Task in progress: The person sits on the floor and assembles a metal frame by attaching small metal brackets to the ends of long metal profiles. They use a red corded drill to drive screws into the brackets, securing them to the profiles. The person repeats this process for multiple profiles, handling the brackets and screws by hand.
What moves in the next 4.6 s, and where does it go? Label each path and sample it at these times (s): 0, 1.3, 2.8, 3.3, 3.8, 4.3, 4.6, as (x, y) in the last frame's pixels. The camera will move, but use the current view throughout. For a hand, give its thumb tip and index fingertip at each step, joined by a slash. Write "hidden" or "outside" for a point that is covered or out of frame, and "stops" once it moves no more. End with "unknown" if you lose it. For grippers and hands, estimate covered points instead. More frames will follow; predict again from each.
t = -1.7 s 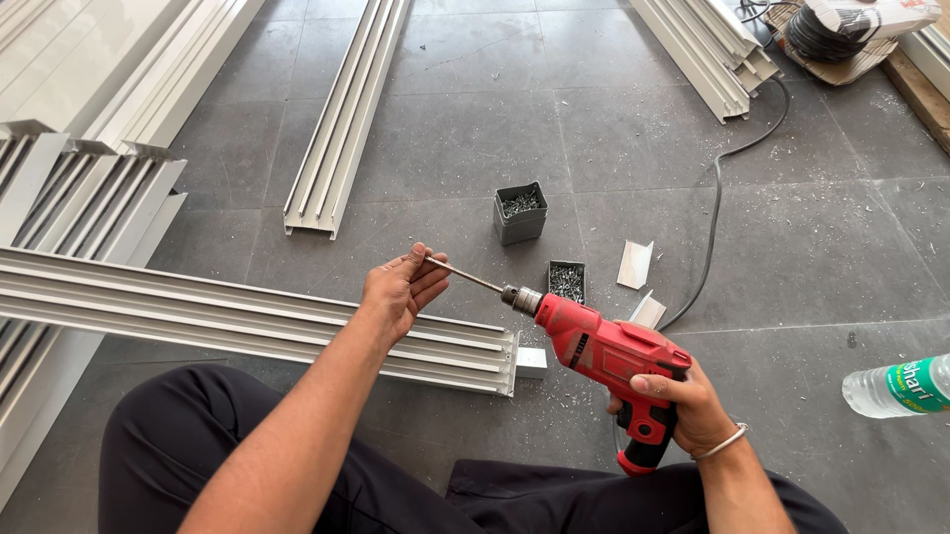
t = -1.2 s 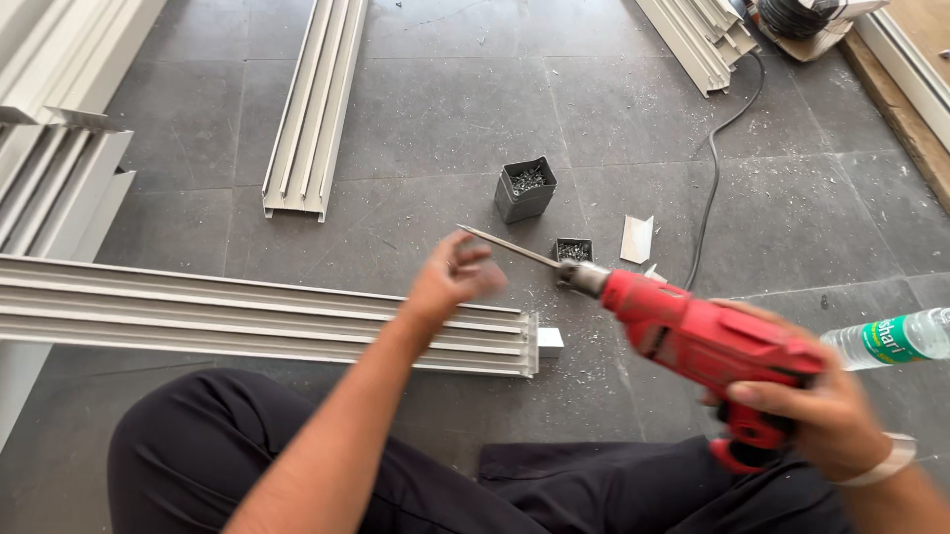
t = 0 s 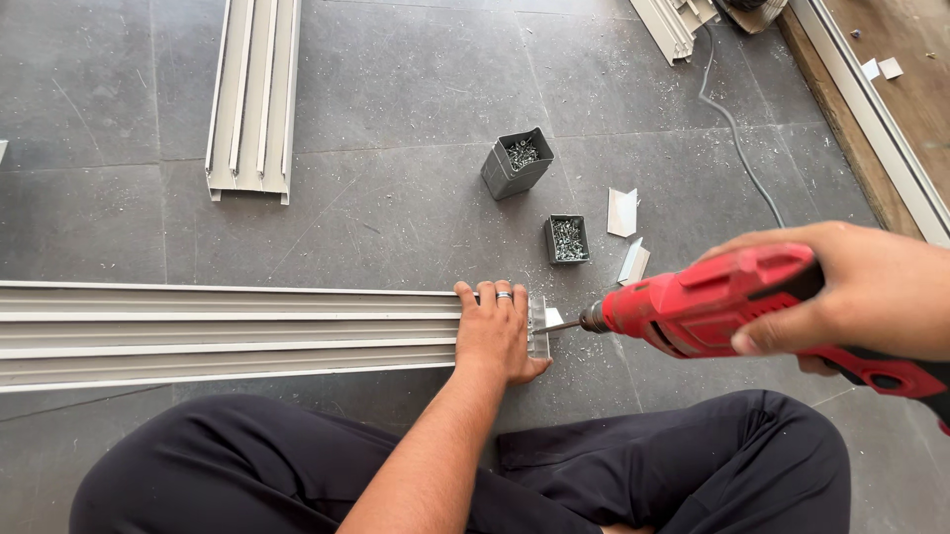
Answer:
red corded drill: (727, 304) (722, 367) (696, 342) (697, 348) (715, 341) (692, 329) (672, 318)
long ribbed aluminium profile: (267, 335) (285, 372) (289, 366) (290, 368) (282, 369) (282, 368) (288, 361)
left hand: (544, 365)/(510, 284) (551, 401)/(521, 323) (542, 391)/(512, 319) (539, 395)/(512, 318) (539, 398)/(508, 320) (540, 396)/(510, 322) (541, 390)/(513, 319)
right hand: (746, 352)/(711, 283) (833, 393)/(683, 375) (744, 400)/(638, 301) (788, 399)/(651, 325) (868, 334)/(678, 352) (793, 354)/(657, 304) (761, 356)/(646, 275)

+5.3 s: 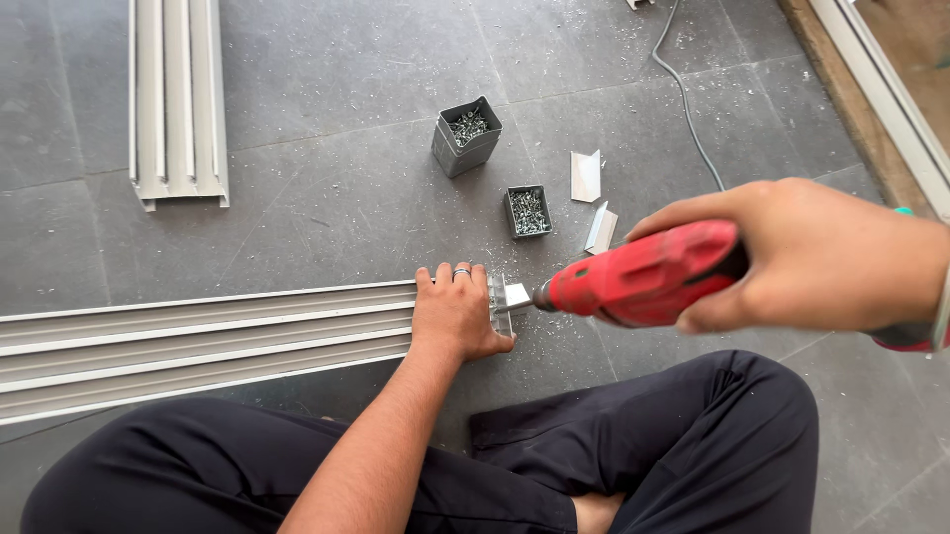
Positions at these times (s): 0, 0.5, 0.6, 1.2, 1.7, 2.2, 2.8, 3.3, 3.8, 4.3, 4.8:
red corded drill: (653, 276) (527, 223) (551, 211) (515, 230) (625, 254) (713, 275) (703, 349) (697, 354) (688, 361) (718, 330) (686, 341)
long ribbed aluminium profile: (245, 341) (231, 339) (230, 338) (220, 330) (210, 322) (198, 321) (210, 328) stops
left hand: (504, 344)/(472, 275) (491, 341)/(456, 277) (492, 340)/(457, 269) (488, 337)/(449, 274) (494, 333)/(455, 255) (488, 293)/(476, 254) (472, 244)/(455, 223) (472, 245)/(455, 246) (460, 243)/(445, 243) (433, 227)/(431, 212) (473, 227)/(476, 214)
right hand: (696, 324)/(650, 242) (569, 247)/(547, 199) (580, 247)/(560, 208) (564, 260)/(518, 198) (646, 307)/(610, 218) (738, 319)/(722, 245) (732, 380)/(712, 323) (728, 391)/(708, 332) (717, 406)/(703, 337) (768, 342)/(723, 320) (738, 354)/(685, 336)

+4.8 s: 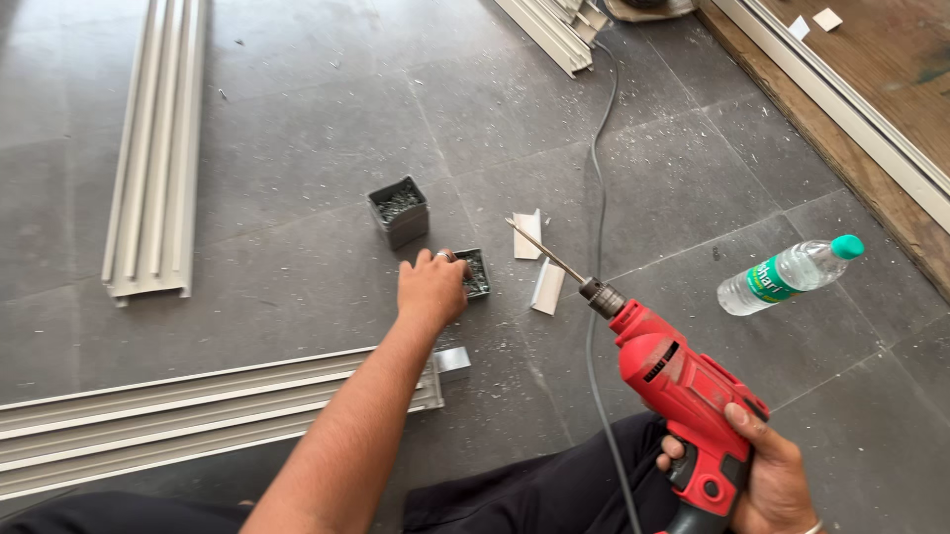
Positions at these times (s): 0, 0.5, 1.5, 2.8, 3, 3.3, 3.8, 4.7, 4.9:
red corded drill: (683, 393) (672, 392) (663, 388) (642, 326) (642, 315) (640, 302) (648, 307) stops
left hand: (460, 290)/(464, 277) (458, 255)/(454, 258) (461, 225)/(463, 240) (512, 401)/(467, 315) stops
right hand: (737, 406)/(685, 388) (727, 408)/(674, 385) (710, 412)/(669, 383) (659, 377)/(643, 293) (669, 370)/(639, 288) (682, 352)/(630, 272) (672, 358)/(644, 274) (672, 360)/(649, 285) (668, 354)/(654, 279)

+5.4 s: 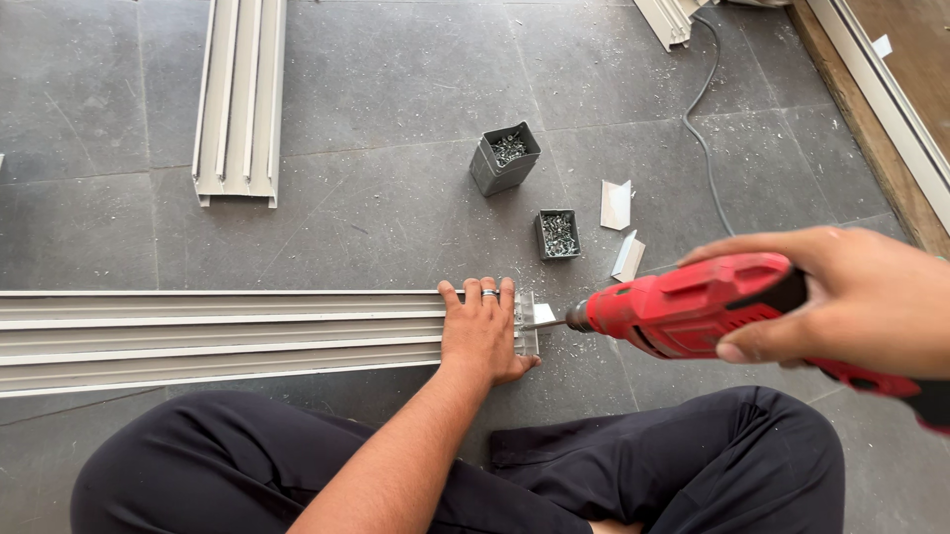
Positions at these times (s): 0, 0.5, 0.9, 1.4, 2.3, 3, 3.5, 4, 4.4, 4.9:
red corded drill: (701, 307) (698, 340) (697, 363) (704, 351) (704, 330) (754, 293) (624, 258) (604, 250) (603, 265) (598, 273)
long ribbed aluminium profile: (264, 334) (285, 346) (285, 355) (286, 353) (286, 353) (257, 309) (200, 277) (204, 258) (178, 262) (95, 117)
left hand: (534, 365)/(502, 281) (539, 373)/(511, 288) (548, 385)/(516, 304) (547, 388)/(515, 305) (547, 384)/(514, 303) (526, 384)/(498, 265) (269, 242)/(172, 226) (210, 222)/(120, 257) (103, 271)/(171, 269) outside
right hand: (732, 357)/(694, 280) (771, 392)/(672, 306) (824, 421)/(676, 336) (853, 385)/(657, 346) (792, 359)/(639, 355) (783, 341)/(733, 295) (611, 305)/(618, 247) (610, 293)/(596, 240) (581, 301)/(605, 247) (595, 275)/(621, 239)

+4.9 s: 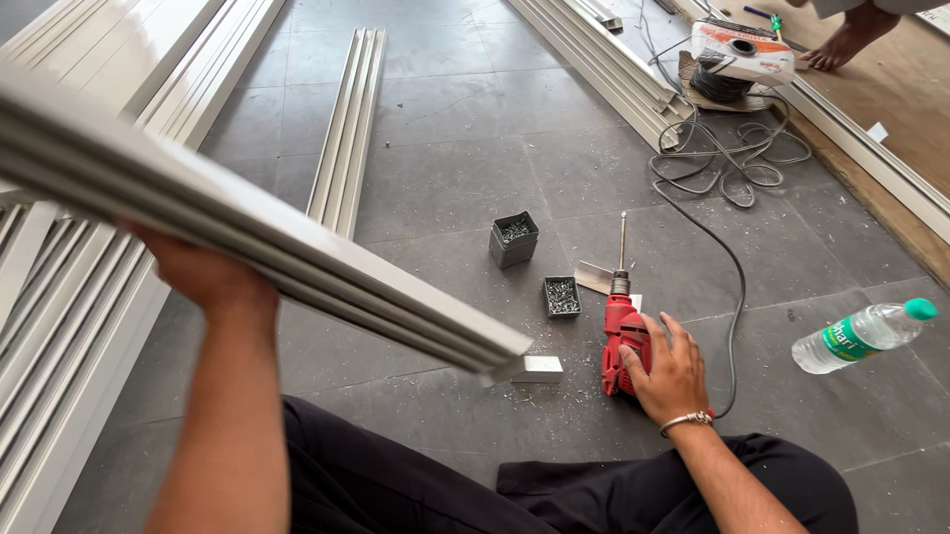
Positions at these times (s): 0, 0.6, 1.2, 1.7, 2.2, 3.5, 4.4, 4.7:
long ribbed aluminium profile: (237, 230) (421, 293) (253, 362) (286, 361) (296, 367) (275, 362) stops
small metal angle bracket: (637, 301) (637, 301) (637, 301) (637, 301) (637, 301) (536, 376) (503, 363) (503, 362)
left hand: (128, 225)/(175, 184) (457, 262)/(405, 274) (367, 372)/(345, 335) (429, 424)/(440, 337) (438, 432)/(441, 342) (523, 374)/(516, 359) (497, 354)/(500, 357) (497, 354)/(499, 355)
right hand: (626, 349)/(648, 314) (789, 313)/(716, 288) (488, 400)/(473, 403) (548, 391)/(553, 367) (626, 323)/(633, 309) (548, 367)/(544, 362) (527, 395)/(527, 375) (531, 390)/(527, 374)

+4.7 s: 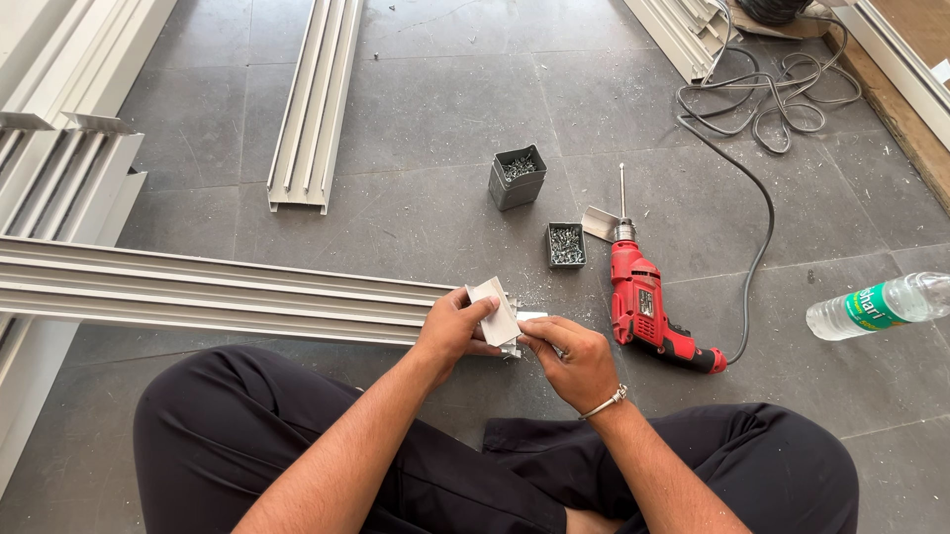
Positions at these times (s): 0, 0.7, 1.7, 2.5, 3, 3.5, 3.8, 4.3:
small metal angle bracket: (494, 311) (488, 302) (508, 336) (508, 334) (508, 331) (512, 336) (506, 343) (509, 327)
left hand: (491, 299)/(493, 300) (482, 292)/(487, 295) (518, 330)/(519, 323) (505, 332)/(511, 318) (503, 329)/(507, 320) (509, 336)/(510, 327) (502, 343)/(499, 336) (503, 325)/(509, 311)
right hand: (524, 338)/(521, 322) (516, 340)/(519, 316) (530, 319)/(534, 289) (548, 321)/(541, 320) (541, 321)/(530, 322) (540, 321)/(540, 312) (584, 301)/(577, 297) (542, 318)/(531, 329)

